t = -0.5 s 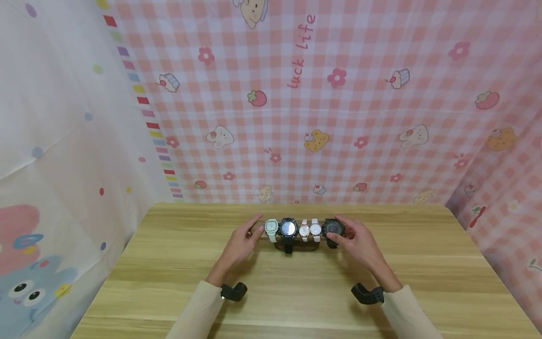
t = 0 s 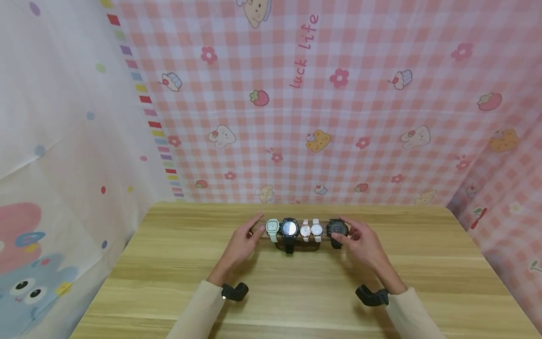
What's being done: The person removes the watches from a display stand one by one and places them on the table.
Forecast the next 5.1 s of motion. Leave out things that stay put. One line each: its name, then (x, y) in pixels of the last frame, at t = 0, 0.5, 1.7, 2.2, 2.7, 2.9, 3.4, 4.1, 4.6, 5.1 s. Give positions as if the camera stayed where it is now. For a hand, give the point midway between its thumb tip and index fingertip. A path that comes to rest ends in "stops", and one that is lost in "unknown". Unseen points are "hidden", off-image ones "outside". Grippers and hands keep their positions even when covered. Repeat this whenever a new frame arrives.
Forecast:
black digital sports watch: (338, 232) (339, 231) (353, 236) (358, 245) (359, 256) (357, 261) (356, 271) (355, 276) (352, 279) (350, 279)
right hand: (331, 223) (333, 222) (346, 228) (350, 235) (349, 245) (347, 251) (344, 259) (343, 266) (340, 268) (338, 270)

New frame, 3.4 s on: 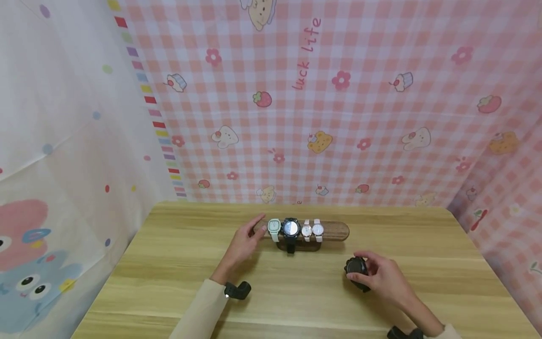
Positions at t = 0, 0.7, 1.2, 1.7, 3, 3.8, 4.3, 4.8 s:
black digital sports watch: (357, 270) (356, 276) (353, 278) stops
right hand: (345, 259) (344, 266) (341, 268) (339, 270) (317, 226) (313, 223) stops

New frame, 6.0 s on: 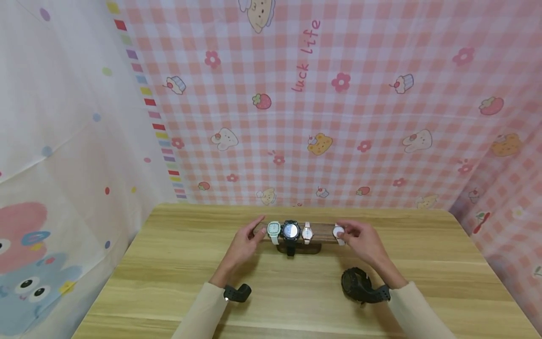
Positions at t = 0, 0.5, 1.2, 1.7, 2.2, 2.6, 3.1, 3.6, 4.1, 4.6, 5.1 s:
white-strap watch with pale round case: (339, 233) (346, 231) (348, 232) (339, 242) (331, 256) (326, 268) (325, 277) (320, 281) (316, 284) (314, 285) (321, 286)
right hand: (333, 226) (341, 224) (342, 225) (331, 236) (323, 249) (318, 260) (317, 267) (312, 271) (309, 279) (307, 277) (311, 267)

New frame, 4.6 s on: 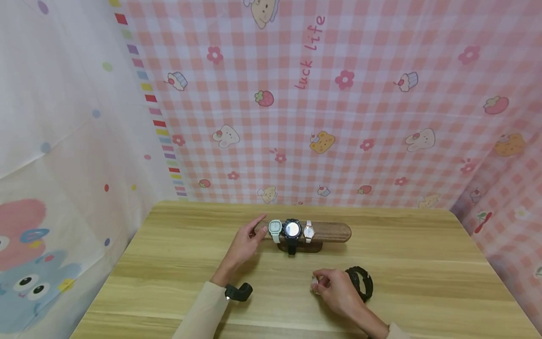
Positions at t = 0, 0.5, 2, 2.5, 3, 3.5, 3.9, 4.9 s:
white-strap watch with rose-gold case: (309, 232) (309, 232) (309, 232) (309, 231) (309, 231) (312, 231) (316, 231) (330, 231)
right hand: (308, 276) (312, 266) (303, 227) (302, 227) (303, 227) (306, 227) (310, 227) (323, 227)

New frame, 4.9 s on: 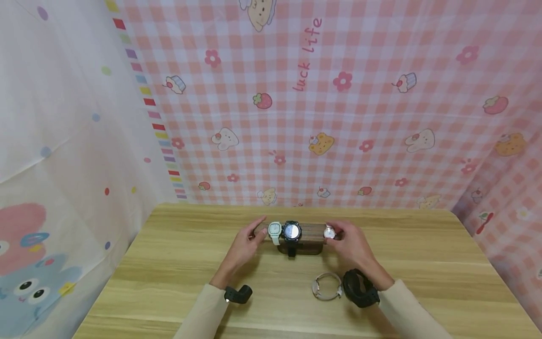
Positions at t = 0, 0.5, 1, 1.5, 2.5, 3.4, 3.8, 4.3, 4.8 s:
white-strap watch with rose-gold case: (329, 233) (336, 232) (342, 232) (348, 232) (352, 230) (335, 235) (324, 241) (311, 255) (302, 267)
right hand: (323, 228) (328, 229) (335, 229) (339, 227) (344, 225) (327, 230) (316, 237) (302, 250) (295, 261)

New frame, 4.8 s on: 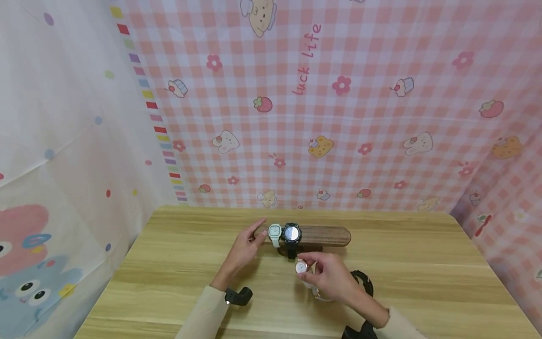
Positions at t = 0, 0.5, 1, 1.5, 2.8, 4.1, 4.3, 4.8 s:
white-strap watch with rose-gold case: (302, 268) (297, 276) (296, 281) (293, 283) (290, 287) (299, 291) stops
right hand: (295, 263) (291, 269) (289, 273) (287, 277) (282, 283) (323, 231) (327, 228) (330, 227)

